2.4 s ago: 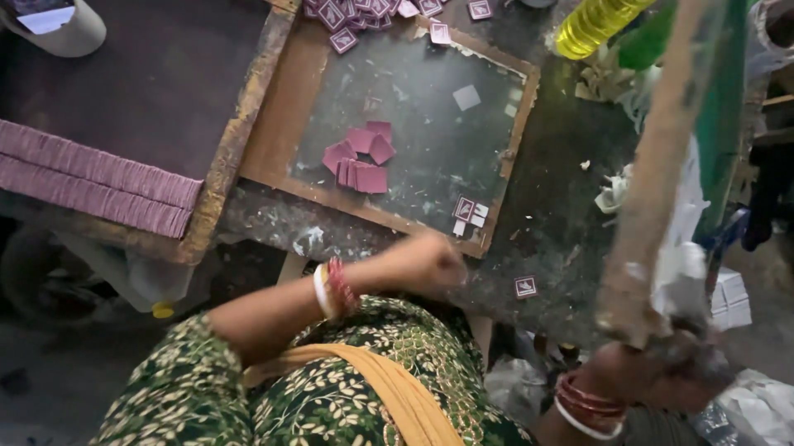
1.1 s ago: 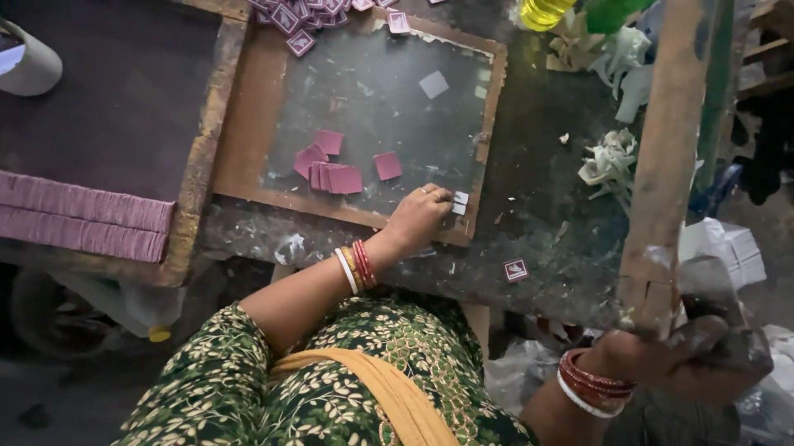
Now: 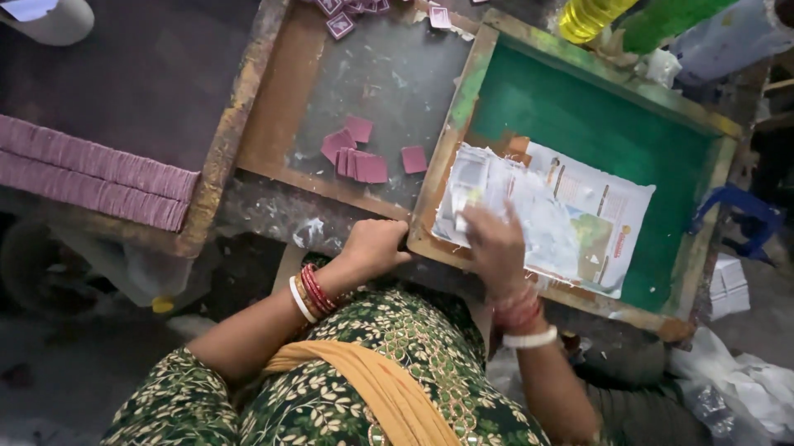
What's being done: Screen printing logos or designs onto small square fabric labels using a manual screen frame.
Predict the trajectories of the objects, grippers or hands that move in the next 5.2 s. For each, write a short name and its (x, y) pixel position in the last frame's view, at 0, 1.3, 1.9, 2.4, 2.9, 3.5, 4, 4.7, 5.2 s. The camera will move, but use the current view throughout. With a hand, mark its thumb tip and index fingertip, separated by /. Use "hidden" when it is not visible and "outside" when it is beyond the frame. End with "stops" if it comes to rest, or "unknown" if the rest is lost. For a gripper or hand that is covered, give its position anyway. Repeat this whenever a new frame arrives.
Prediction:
wooden screen printing frame with green mesh: (577, 180) (725, 154) (718, 163) (728, 154) (739, 145) (585, 177) (564, 185) (597, 174) (668, 143)
small ink-covered squeegee: (469, 213) (729, 301) (720, 297) (719, 299) (717, 301) (509, 243) (465, 212) (537, 286) (682, 283)
small pink square label: (413, 159) hidden (386, 136) (389, 140) (389, 140) (389, 140) (389, 140) (389, 140) (426, 163)
small pink square label: hidden hidden hidden (455, 187) hidden hidden hidden (463, 210) hidden
left hand: (409, 258)/(397, 241) (406, 169)/(403, 166) (391, 145)/(383, 132) (450, 204)/(448, 202) (467, 224)/(474, 215) (439, 254)/(421, 251) (416, 264)/(397, 245) (450, 300)/(462, 268) (432, 121)/(423, 122)
right hand: (467, 230)/(460, 211) (727, 349)/(763, 349) (720, 353)/(739, 345) unknown

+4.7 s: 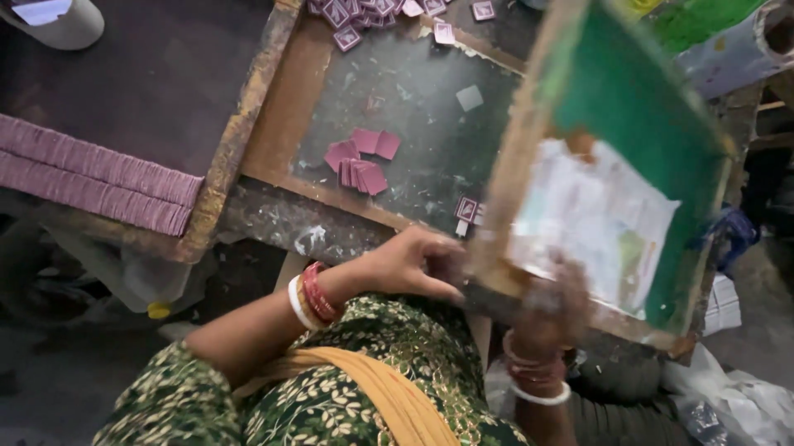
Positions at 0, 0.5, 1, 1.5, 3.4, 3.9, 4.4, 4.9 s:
wooden screen printing frame with green mesh: (602, 173) (675, 143) (684, 159) (696, 163) hidden hidden hidden (705, 155)
small ink-covered squeegee: (541, 285) (688, 283) (709, 290) (699, 290) hidden hidden hidden (718, 278)
small pink square label: (387, 145) (426, 165) (461, 183) hidden (462, 194) hidden hidden hidden
small pink square label: hidden hidden (374, 176) (374, 176) (374, 176) (410, 185) (441, 194) hidden
left hand: (455, 300)/(466, 267) (434, 120)/(425, 120) (459, 219)/(469, 206) (464, 219)/(470, 213) (459, 178)/(456, 174) (384, 161)/(377, 150) (430, 202)/(437, 195) (451, 212)/(456, 204)
right hand: (511, 270)/(515, 254) (676, 334)/(706, 319) (701, 333)/(726, 325) (699, 332)/(720, 321) unknown

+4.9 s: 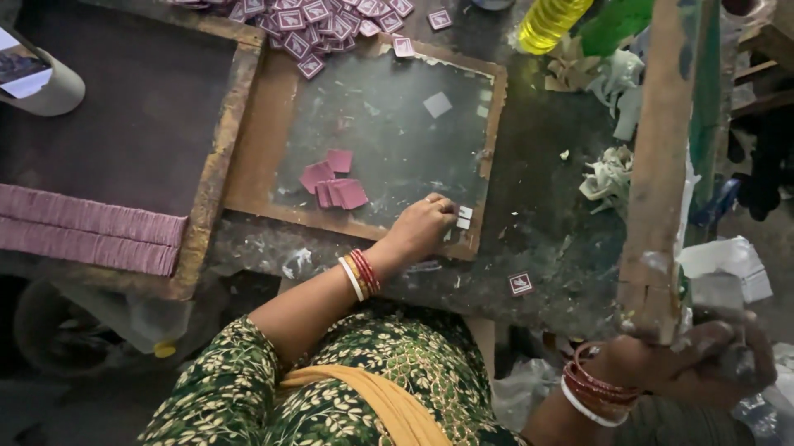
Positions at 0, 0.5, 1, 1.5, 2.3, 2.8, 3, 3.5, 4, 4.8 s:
wooden screen printing frame with green mesh: (682, 155) (558, 174) (552, 175) (608, 151) (650, 144) (645, 144) (650, 153) (637, 154) (585, 153) (548, 175)
small ink-covered squeegee: (715, 279) (481, 248) (444, 233) (598, 265) (677, 272) (662, 262) (663, 263) (662, 264) (529, 268) (445, 251)
small pink square label: (339, 160) (339, 160) (339, 160) (339, 160) (377, 175) (382, 158) stops
left hand: (447, 232)/(452, 224) (428, 271)/(421, 259) (399, 272)/(385, 260) (446, 218)/(443, 216) (379, 183)/(379, 179) (385, 172)/(380, 171) (419, 221)/(426, 214) (444, 226)/(452, 218) (438, 251)/(438, 257) (405, 276)/(392, 256)
right hand: (725, 336)/(743, 324) (488, 253)/(489, 235) (452, 248)/(434, 229) (599, 299)/(610, 291) (679, 317)/(703, 311) (662, 305)/(679, 297) (670, 309)/(689, 296) (671, 311)/(692, 306) (529, 265)/(533, 251) (451, 273)/(441, 249)

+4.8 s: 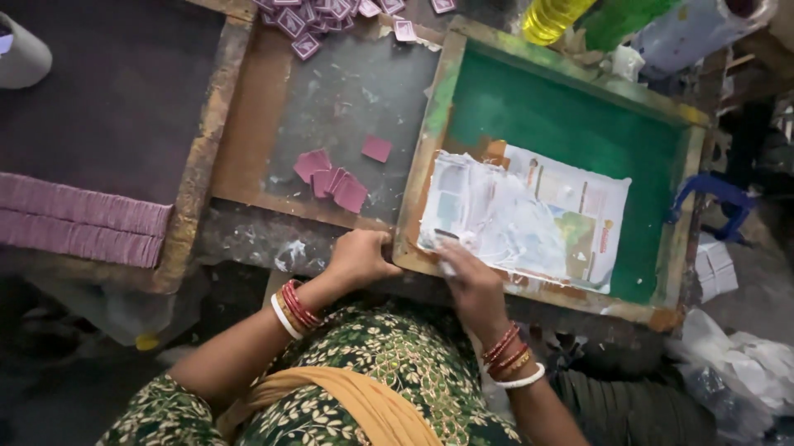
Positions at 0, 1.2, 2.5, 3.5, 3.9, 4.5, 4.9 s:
wooden screen printing frame with green mesh: (552, 176) (656, 155) (558, 176) (654, 150) (674, 149) (658, 156) (667, 172)
small ink-covered squeegee: (445, 250) (675, 270) (461, 171) (676, 263) (711, 277) (676, 273) (698, 279)
small pink square label: (376, 149) hidden hidden (449, 199) hidden hidden hidden
small pink square label: (351, 193) (351, 193) (351, 193) (351, 193) (386, 194) (434, 194) hidden
left hand: (403, 273)/(390, 253) (436, 219)/(443, 213) (400, 264)/(384, 248) (445, 177)/(442, 171) (383, 197)/(366, 185) (428, 217)/(430, 211) (443, 227)/(449, 223)
right hand: (451, 272)/(442, 248) (679, 318)/(699, 309) (456, 181)/(452, 169) (663, 312)/(690, 302) (708, 324)/(727, 316) (680, 320)/(698, 310) (707, 329)/(723, 324)

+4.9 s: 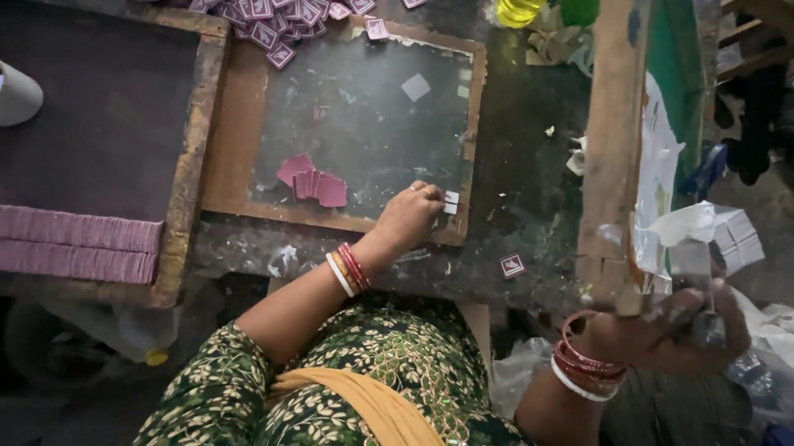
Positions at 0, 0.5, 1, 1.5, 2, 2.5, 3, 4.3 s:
wooden screen printing frame with green mesh: (645, 136) (548, 140) (544, 151) (590, 134) (623, 119) (626, 120) (622, 124) (588, 130)
small ink-covered squeegee: (687, 245) (487, 241) (434, 198) (584, 235) (665, 241) (659, 238) (650, 229) (589, 249)
small pink square label: (333, 191) (333, 191) (333, 191) (333, 191) (333, 191) (394, 201) hidden (429, 201)
left hand: (434, 218)/(440, 212) (414, 256)/(417, 250) (389, 259)/(376, 245) (432, 216)/(435, 209) (328, 124)/(320, 123) (398, 211)/(398, 207) (437, 215)/(444, 210) (431, 253)/(437, 238)
right hand: (699, 296)/(718, 290) (497, 240)/(499, 227) (442, 213)/(425, 197) (569, 267)/(577, 255) (662, 288)/(681, 286) (662, 291)/(686, 283) (655, 276)/(677, 270) (548, 273)/(563, 264)

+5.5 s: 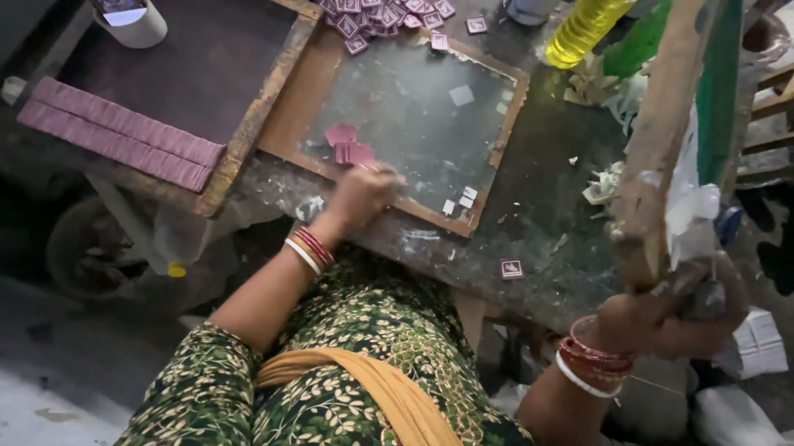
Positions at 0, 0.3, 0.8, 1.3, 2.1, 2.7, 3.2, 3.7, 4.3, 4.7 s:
wooden screen printing frame with green mesh: (682, 130) (664, 121) (698, 162) (634, 188) (552, 149) (551, 135) (654, 120) (694, 214) (675, 128) (617, 100)
small ink-covered squeegee: (695, 225) (676, 220) (714, 270) (623, 288) (463, 144) (449, 201) (683, 228) (690, 233) (698, 239) (626, 218)
small pink square label: (395, 181) (407, 179) (429, 177) (453, 174) hidden hidden (440, 175) hidden hidden hidden
small pink square label: hidden (351, 153) (351, 153) (351, 153) (351, 153) (351, 153) (351, 153) (353, 140) (407, 155) (445, 166)
left hand: (395, 181)/(399, 174) (434, 194)/(445, 188) (437, 202)/(448, 199) (420, 255)/(429, 253) (395, 231)/(380, 218) (402, 236)/(395, 226) (439, 168)/(434, 166) (360, 150)/(358, 142) (438, 188)/(452, 180) (445, 216)/(452, 207)
right hand: (706, 271)/(724, 264) (690, 265)/(705, 262) (669, 313)/(718, 325) (571, 299)/(592, 303) (463, 155)/(455, 135) (447, 214)/(449, 199) (656, 270)/(706, 279) (672, 387)/(704, 405) (680, 304)/(753, 319) (606, 234)/(626, 232)

